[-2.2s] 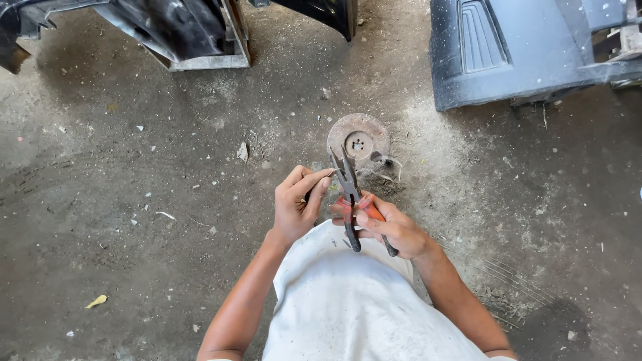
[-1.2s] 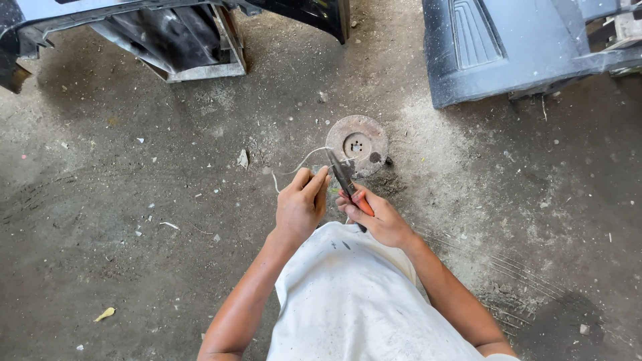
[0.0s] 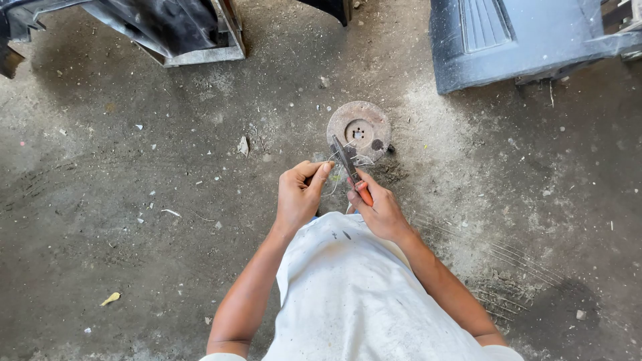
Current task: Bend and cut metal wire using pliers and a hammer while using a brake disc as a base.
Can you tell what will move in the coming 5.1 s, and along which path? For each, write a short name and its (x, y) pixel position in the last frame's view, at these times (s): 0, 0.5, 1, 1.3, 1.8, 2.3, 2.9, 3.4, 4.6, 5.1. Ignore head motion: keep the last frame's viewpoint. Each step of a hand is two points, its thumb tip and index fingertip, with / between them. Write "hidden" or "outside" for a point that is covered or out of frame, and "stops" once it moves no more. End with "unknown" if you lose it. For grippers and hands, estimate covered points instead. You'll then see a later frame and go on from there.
left hand: (328, 168)/(331, 164) (324, 169)/(330, 167) (327, 171)/(330, 168) (325, 170)/(328, 167) (320, 168)/(325, 169) (323, 170)/(322, 168) (324, 174)/(323, 176) (329, 167)/(331, 159) (334, 173)/(341, 163) (336, 180)/(342, 164)
right hand: (349, 193)/(354, 167) (350, 199)/(346, 174) (345, 195)/(346, 175) (345, 190)/(345, 168) (345, 198)/(343, 178) (352, 192)/(356, 170) (362, 190)/(355, 164) (360, 188)/(358, 162) (366, 190)/(364, 165) (357, 197)/(352, 179)

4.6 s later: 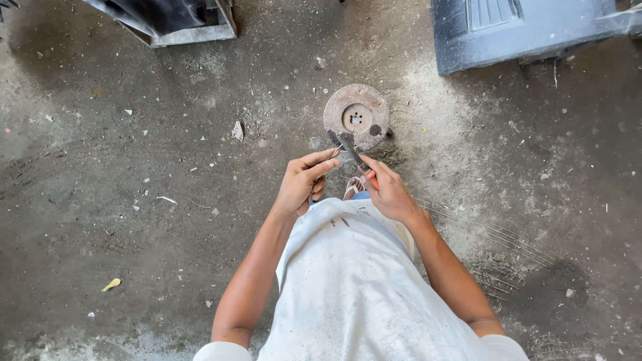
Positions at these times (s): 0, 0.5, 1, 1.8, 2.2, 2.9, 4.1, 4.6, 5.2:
long-nose pliers with orange and black handles: (360, 162) (358, 168) (357, 170) (358, 164) (365, 160) (356, 170) (352, 166) (350, 173) (356, 174)
thin metal wire: (338, 149) (337, 153) (340, 156) (340, 146) (343, 145) (361, 148) (363, 154) (393, 174) (374, 152)
left hand: (331, 161)/(337, 151) (332, 169)/(338, 152) (332, 173)/(341, 154) (329, 153)/(324, 161) (335, 152)/(332, 155) (327, 155)/(332, 150) (325, 155)/(329, 153) (323, 169)/(330, 159) (328, 165)/(335, 162)
right hand: (363, 178)/(361, 153) (354, 185)/(349, 166) (350, 189)/(341, 167) (362, 179)/(360, 156) (367, 176)/(367, 153) (354, 186)/(352, 167) (354, 182)/(354, 159) (341, 196)/(335, 175) (354, 192)/(352, 170)

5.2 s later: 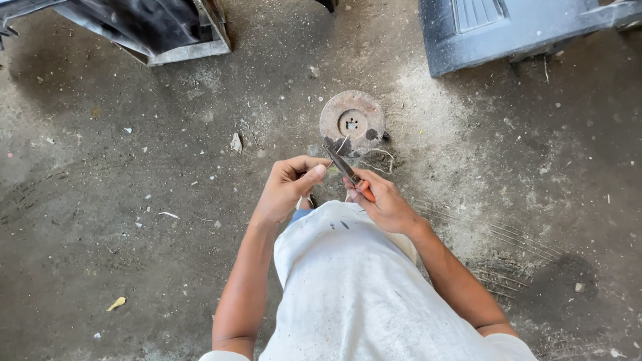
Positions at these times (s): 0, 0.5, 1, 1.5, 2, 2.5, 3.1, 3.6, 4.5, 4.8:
thin metal wire: (367, 152) (344, 139) (360, 149) (354, 154) (339, 148) (349, 147) (361, 153) (374, 163) (376, 160) (381, 159)

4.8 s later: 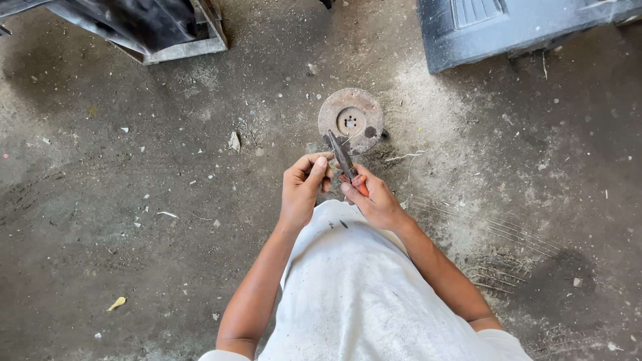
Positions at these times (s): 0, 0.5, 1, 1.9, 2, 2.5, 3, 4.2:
long-nose pliers with orange and black handles: (349, 170) (354, 171) (352, 179) (369, 181) (375, 173) (369, 157) (366, 183) (345, 193)
thin metal wire: (381, 160) (381, 162) (334, 159) (311, 137) (306, 147) (276, 216) (266, 190) (257, 217)
left hand: (322, 160)/(331, 159) (324, 167)/(335, 167) (321, 169)/(325, 159) (290, 149)/(298, 149) (295, 148)/(302, 150) (319, 151)/(319, 157) (322, 161)/(331, 158) (327, 168)/(335, 161)
right hand: (341, 187)/(339, 170) (343, 185)/(338, 174) (342, 193)/(335, 186) (374, 199)/(366, 168) (383, 187)/(372, 158) (386, 166)/(361, 145) (367, 198)/(345, 172) (341, 213)/(348, 205)

